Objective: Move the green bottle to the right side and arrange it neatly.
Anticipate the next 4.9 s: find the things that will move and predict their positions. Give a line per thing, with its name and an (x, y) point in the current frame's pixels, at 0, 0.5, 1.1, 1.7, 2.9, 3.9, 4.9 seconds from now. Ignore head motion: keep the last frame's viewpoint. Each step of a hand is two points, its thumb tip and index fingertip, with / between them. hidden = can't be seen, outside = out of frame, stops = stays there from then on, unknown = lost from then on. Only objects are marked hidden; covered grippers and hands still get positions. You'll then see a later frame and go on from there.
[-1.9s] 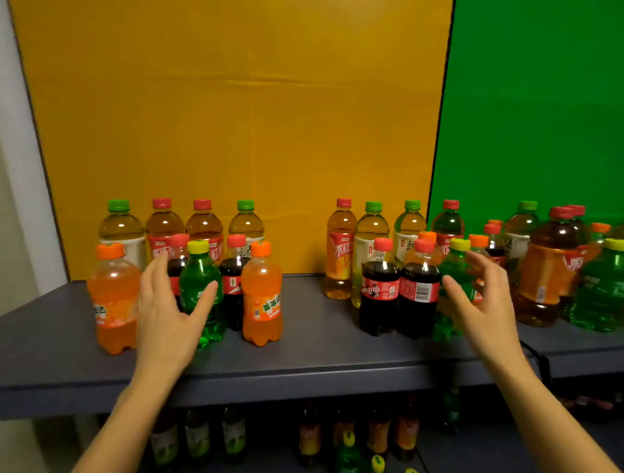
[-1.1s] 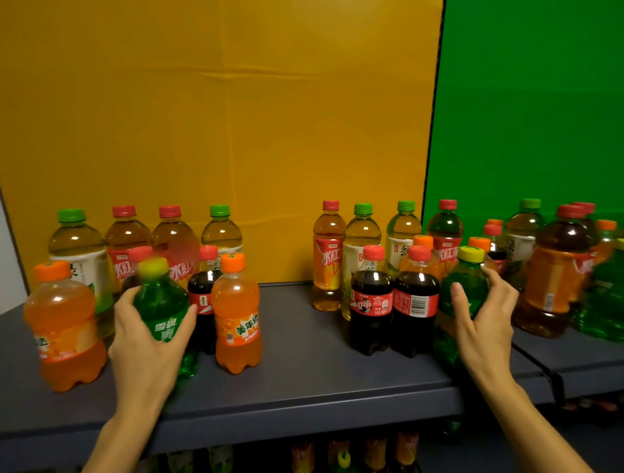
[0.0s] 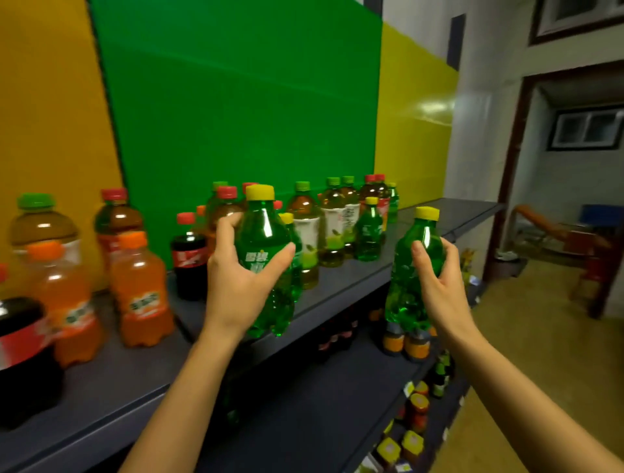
small green Sprite bottle: (264, 263) (406, 242) (421, 215) (416, 206) (396, 207) (404, 203) (404, 203)
small green Sprite bottle: (415, 270) (476, 242) (458, 208) (423, 204) (399, 206) (409, 202) (409, 202)
left hand: (294, 250)/(261, 220) (428, 229)/(402, 213) (435, 207)/(417, 195) (423, 202)/(406, 192) (405, 217)/(386, 208) (413, 226)/(407, 231) (300, 266)/(273, 260)
right hand: (417, 244)/(421, 236) (476, 222)/(480, 216) (459, 196)/(459, 192) (422, 196)/(420, 189) (405, 214)/(401, 203) (416, 214)/(421, 206) (364, 248)/(370, 216)

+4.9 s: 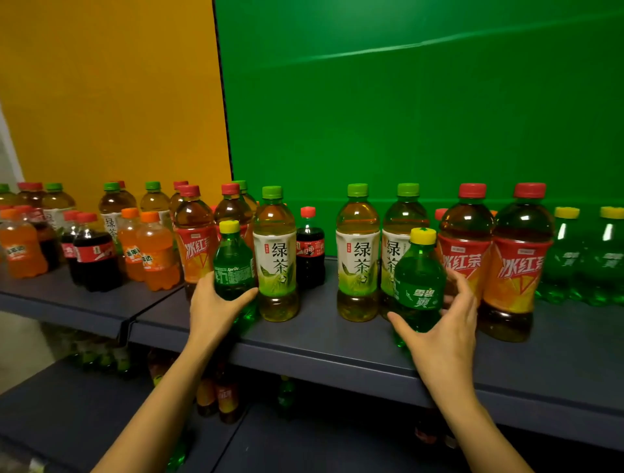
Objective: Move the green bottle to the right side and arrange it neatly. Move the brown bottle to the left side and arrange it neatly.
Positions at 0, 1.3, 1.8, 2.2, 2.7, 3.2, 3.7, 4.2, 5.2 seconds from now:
small green Sprite bottle: (235, 275) outside outside (605, 284) (585, 275) (589, 274) (594, 276) (588, 271) (588, 271)
small green Sprite bottle: (418, 290) outside outside outside outside outside outside stops
red-capped iced tea bottle: (465, 256) (465, 256) (465, 256) (465, 256) (465, 256) (465, 256) (465, 256) (465, 256) (436, 283)
red-capped iced tea bottle: (518, 262) (518, 262) (518, 262) (518, 262) (518, 262) (518, 262) (518, 262) (518, 262) (535, 283)
left hand: (256, 288)/(231, 268) outside/(618, 259) (616, 312)/(561, 271) (610, 312)/(549, 272) (598, 301)/(542, 265) (604, 298)/(548, 255) (615, 300)/(552, 255) (522, 279)/(489, 257) (481, 309)/(436, 271)
right hand: (388, 316)/(444, 269) outside outside outside outside outside outside (572, 279)/(576, 248) (499, 297)/(523, 270)

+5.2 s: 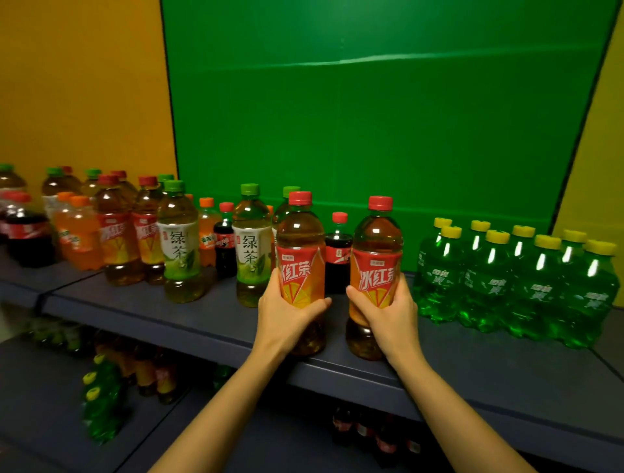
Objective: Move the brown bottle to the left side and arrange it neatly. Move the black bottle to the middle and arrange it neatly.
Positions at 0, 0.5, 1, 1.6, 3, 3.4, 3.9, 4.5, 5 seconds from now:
red-capped iced tea bottle: (301, 274) (90, 295) outside outside outside outside outside (6, 212) outside
red-capped iced tea bottle: (373, 278) (239, 275) (6, 270) outside outside (16, 200) outside stops
small cola bottle: hidden hidden hidden hidden outside outside outside (22, 231) outside
left hand: (330, 298)/(300, 264) (130, 298)/(101, 281) outside outside outside outside outside (2, 223)/(9, 210) outside
right hand: (346, 289)/(371, 267) (205, 288)/(236, 261) outside/(16, 254) outside outside/(23, 207) (5, 213)/(45, 207) outside (3, 230)/(39, 219) outside/(24, 222)

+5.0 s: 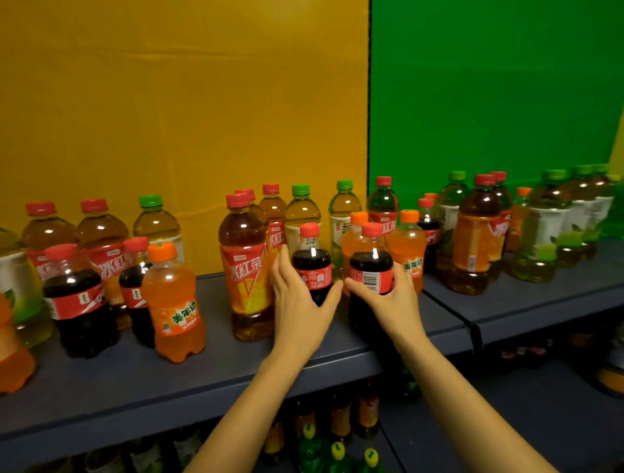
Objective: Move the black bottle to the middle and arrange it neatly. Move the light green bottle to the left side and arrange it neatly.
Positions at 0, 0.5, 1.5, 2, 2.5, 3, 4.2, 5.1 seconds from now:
small cola bottle: (312, 273) (354, 284) (539, 266) (518, 253) (524, 247) stops
small cola bottle: (371, 280) (491, 311) outside (591, 244) (578, 240) stops
green tea bottle: (577, 215) (577, 215) (577, 215) (577, 215) (577, 215) (577, 215) (621, 219) (528, 269)
green tea bottle: (596, 211) (596, 211) (596, 211) (596, 211) (596, 211) (596, 211) outside (568, 234)
left hand: (343, 281)/(286, 240) (383, 284)/(354, 258) (590, 268)/(547, 240) (559, 252)/(511, 231) (565, 247)/(506, 224) outside/(621, 223) outside/(604, 214) (566, 259)/(501, 246)
right hand: (342, 278)/(366, 259) (460, 303)/(476, 288) (611, 267)/(622, 245) (575, 246)/(583, 226) (578, 240)/(573, 223) (597, 207)/(601, 190) outside outside/(551, 227)

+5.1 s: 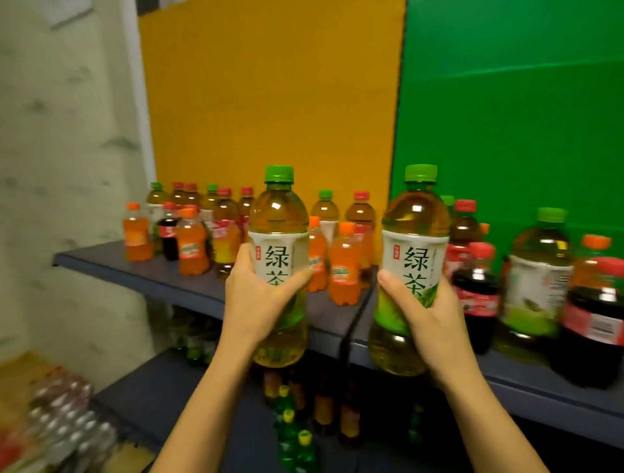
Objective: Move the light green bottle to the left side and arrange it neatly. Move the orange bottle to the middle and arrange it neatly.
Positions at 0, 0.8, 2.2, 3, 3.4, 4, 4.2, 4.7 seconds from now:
green tea bottle: (279, 266) outside (64, 218) (103, 217) (103, 217) (103, 217) hidden hidden
green tea bottle: (409, 270) (96, 251) (138, 218) (141, 218) (141, 218) (141, 218) (141, 218) hidden
small orange soda bottle: (137, 232) (137, 232) (137, 232) (137, 232) (134, 231) (139, 240) (142, 236) (230, 272)
small orange soda bottle: (192, 241) (192, 241) (192, 241) (192, 241) (191, 242) (180, 251) (196, 253) (299, 315)
left hand: (319, 273)/(280, 246) (28, 263)/outside (79, 221)/(68, 212) (107, 219)/(90, 206) (129, 239)/(126, 210) (139, 239)/(145, 226) (140, 234)/(151, 221) (235, 275)/(237, 252)
right hand: (384, 280)/(389, 257) (69, 256)/(90, 245) (111, 218)/(144, 217) (126, 231)/(135, 214) (168, 238)/(203, 228) (164, 246)/(178, 244) (175, 245)/(201, 241) (274, 298)/(297, 301)

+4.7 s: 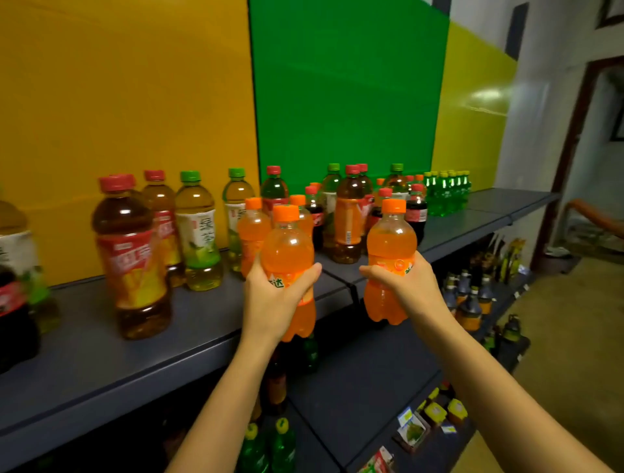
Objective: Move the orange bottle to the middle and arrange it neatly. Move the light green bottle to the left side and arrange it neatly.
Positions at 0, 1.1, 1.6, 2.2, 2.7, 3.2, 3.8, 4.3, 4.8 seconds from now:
small orange soda bottle: (289, 273) (462, 214) (447, 204) (439, 206) (438, 203) (434, 195) stops
small orange soda bottle: (390, 262) (495, 210) (455, 202) (435, 198) (436, 191) (436, 191) hidden hidden hidden
green tea bottle: (396, 185) (396, 185) (396, 185) (396, 185) (396, 185) (396, 185) (399, 204) (398, 175) (394, 163)
left hand: (321, 265)/(297, 243) (485, 212)/(467, 203) (465, 200)/(452, 194) (458, 208)/(436, 196) (453, 207)/(432, 196) (451, 184)/(441, 185) (374, 183)/(369, 176) (343, 159)/(325, 159) (341, 192)/(344, 183)
right hand: (358, 266)/(376, 256) (476, 211)/(487, 204) (449, 202)/(448, 197) (437, 193)/(431, 192) (455, 185)/(453, 175) (434, 171)/(426, 165) (401, 198)/(389, 182) (400, 163)/(391, 152) (395, 147)/(394, 134)

